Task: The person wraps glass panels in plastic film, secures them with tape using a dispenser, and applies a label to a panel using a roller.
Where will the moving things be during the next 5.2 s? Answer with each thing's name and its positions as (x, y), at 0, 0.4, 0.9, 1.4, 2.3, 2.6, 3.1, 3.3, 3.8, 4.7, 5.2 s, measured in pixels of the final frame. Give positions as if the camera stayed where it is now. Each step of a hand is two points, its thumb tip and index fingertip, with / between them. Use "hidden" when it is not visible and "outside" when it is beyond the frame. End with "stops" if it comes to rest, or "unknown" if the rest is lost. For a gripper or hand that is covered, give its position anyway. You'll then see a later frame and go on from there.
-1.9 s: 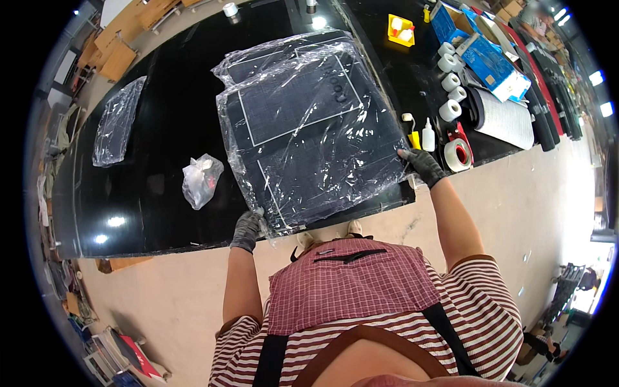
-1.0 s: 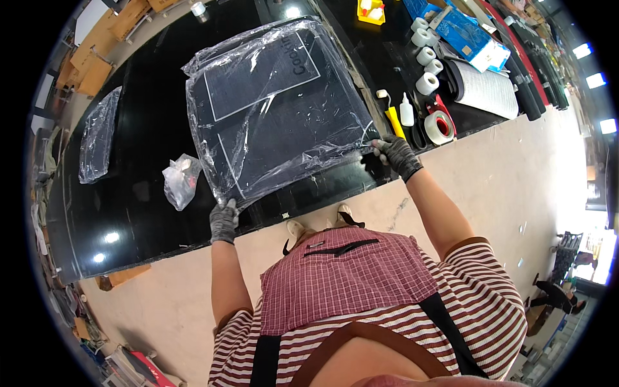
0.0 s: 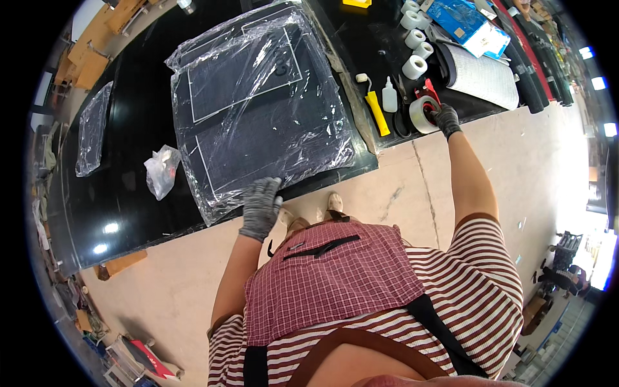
red tape dispenser with tape roll: (426, 110) (401, 146) (313, 199) (334, 174) (395, 149) (387, 149) (402, 128) (436, 126) (431, 110) (424, 109) (424, 109)
left hand: (275, 198)/(276, 183) (311, 175)/(321, 177) (288, 201)/(301, 205) (215, 222)/(217, 225) (220, 216)/(216, 224) (219, 215)/(214, 224) (220, 213)/(216, 222) (220, 213)/(215, 222) (207, 219)/(206, 231) (213, 209)/(216, 216) (213, 211)/(216, 215)
right hand: (428, 113)/(434, 107) (404, 145)/(407, 124) (342, 208)/(331, 176) (362, 185)/(341, 152) (412, 160)/(394, 131) (407, 153)/(391, 133) (385, 147)/(385, 143) (428, 126)/(429, 115) (434, 100)/(434, 98) (359, 151)/(361, 159) (363, 150)/(366, 157)

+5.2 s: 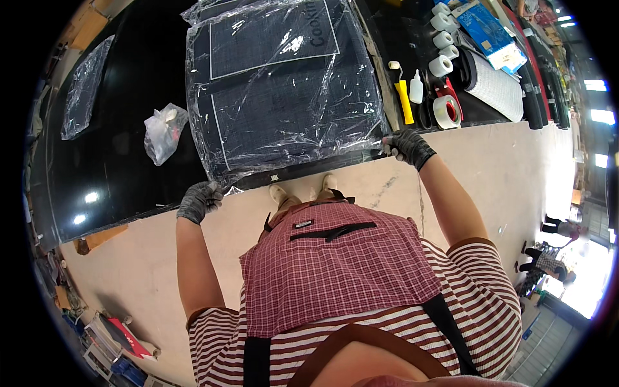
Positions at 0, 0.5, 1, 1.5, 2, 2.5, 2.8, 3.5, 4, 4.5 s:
plastic-wrapped dark Cooking panel: (283, 87) (285, 88) (280, 88) (283, 86) (285, 85) (283, 80) (283, 85) (277, 81) (260, 76) (271, 79)
left hand: (214, 182)/(217, 187) (214, 184)/(216, 188) (212, 182)/(215, 186) (217, 178)/(219, 184) (216, 176)/(219, 181) (208, 172)/(205, 172) (223, 177)/(212, 170) (217, 170)/(211, 169) (204, 155)/(199, 160) (210, 136)/(206, 131)
right hand: (384, 136)/(386, 143) (400, 131)/(396, 136) (383, 133)/(383, 142) (381, 133)/(387, 144) (379, 133)/(379, 138) (389, 119)/(396, 117) (379, 133)/(387, 131) (371, 119)/(377, 119) (340, 112)/(352, 100) (347, 96)/(350, 93)

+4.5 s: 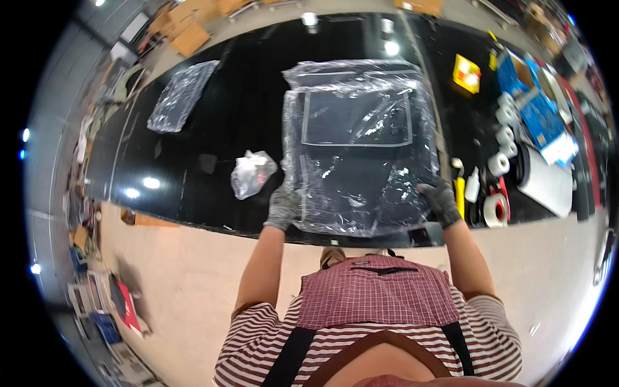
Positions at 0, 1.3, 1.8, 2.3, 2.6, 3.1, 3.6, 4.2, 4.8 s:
plastic-wrapped dark Cooking panel: (358, 157) (206, 108) stops
plastic-wrapped dark Cooking panel: (353, 73) (374, 134) (366, 133) (358, 127) (356, 136) (350, 148) (353, 146) (358, 125) (356, 125)
left hand: (299, 191)/(296, 185) (256, 132)/(256, 122) (287, 168)/(286, 170) (286, 160)/(285, 159) (278, 79)/(280, 77) (286, 191)/(278, 182) (286, 196)/(286, 193) (283, 168)/(285, 173) (290, 164)/(294, 171)
right hand: (416, 185)/(419, 182) (417, 153)/(421, 146) (435, 164)/(443, 164) (430, 140)/(430, 138) (379, 212)/(374, 210) (420, 185)/(422, 197) (422, 191)/(425, 195) (431, 167)/(431, 171) (423, 162)/(422, 167)

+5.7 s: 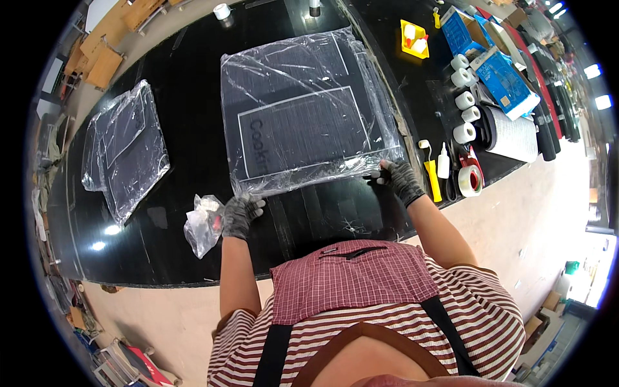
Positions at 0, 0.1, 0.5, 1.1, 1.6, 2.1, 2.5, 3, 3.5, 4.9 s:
plastic-wrapped dark Cooking panel: (302, 116) (298, 120) (301, 127) (301, 134) (304, 133) (298, 135) (298, 135) (299, 137) (299, 137) (304, 141)
red tape dispenser with tape roll: (470, 175) (470, 175) (470, 175) (470, 175) (470, 175) (466, 169) (480, 168) (477, 160) stops
black scissors: (453, 181) (453, 181) (453, 181) (453, 181) (453, 181) (453, 181) (453, 181) (450, 176) (457, 193) (430, 195)
left hand: (242, 192)/(248, 194) (245, 190)/(251, 192) (242, 205)/(242, 208) (232, 212)/(231, 213) (232, 215)/(230, 213) (291, 225)/(300, 217) (351, 213)/(358, 206) (381, 193)/(382, 193) (389, 195)/(389, 196) (392, 199)/(394, 201)
right hand: (379, 156)/(377, 160) (375, 156)/(372, 161) (386, 169)/(385, 175) (405, 180)/(403, 186) (421, 189)/(419, 191) (455, 179)/(462, 159) (463, 179)/(470, 158) (445, 182)/(453, 173) (454, 202)/(450, 194) (432, 194)/(430, 198)

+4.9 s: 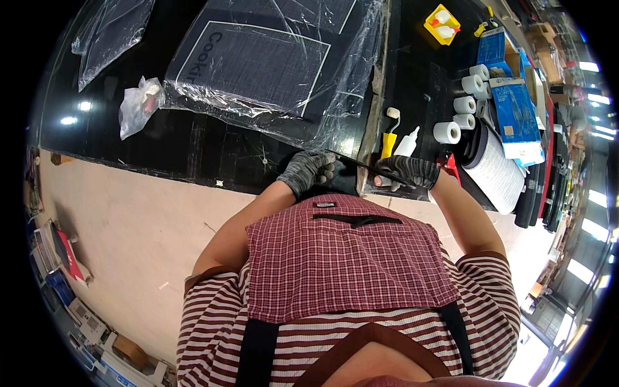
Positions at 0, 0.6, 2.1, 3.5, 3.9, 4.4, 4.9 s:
black scissors: (372, 169) (368, 167) (354, 162) (340, 159) (335, 156) (322, 153) (312, 151)
left hand: (332, 156)/(333, 160) (334, 157)/(335, 162) (316, 149)/(319, 156) (306, 147)/(310, 155) (292, 141)/(297, 147) (292, 144)/(297, 150) (290, 145)/(296, 154)
right hand: (379, 174)/(375, 178) (371, 164)/(367, 175) (354, 161)/(355, 172) (332, 177)/(342, 169) (338, 165)/(347, 172) (320, 167)/(325, 160) (307, 166)/(318, 155)

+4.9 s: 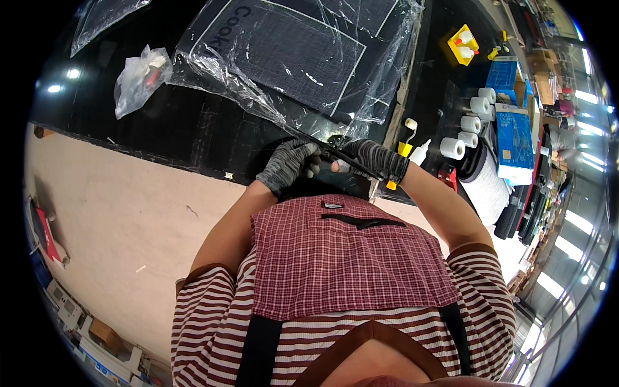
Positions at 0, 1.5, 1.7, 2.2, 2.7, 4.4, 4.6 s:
plastic-wrapped dark Cooking panel: (298, 48) (292, 45) (291, 45) (287, 45) (283, 47) (269, 41) (268, 40)
black scissors: (337, 153) (320, 142) (318, 142) (309, 137) (298, 131) (260, 110) (257, 108)
left hand: (312, 143)/(316, 152) (292, 134)/(297, 141) (285, 130)/(291, 138) (268, 121)/(278, 130) (258, 114)/(266, 124) (220, 102)/(229, 109) (220, 104)/(230, 109)
right hand: (330, 167)/(333, 154) (314, 155)/(317, 148) (313, 154)/(317, 146) (306, 137)/(306, 140) (281, 140)/(287, 131) (239, 118)/(255, 115) (236, 116)/(249, 110)

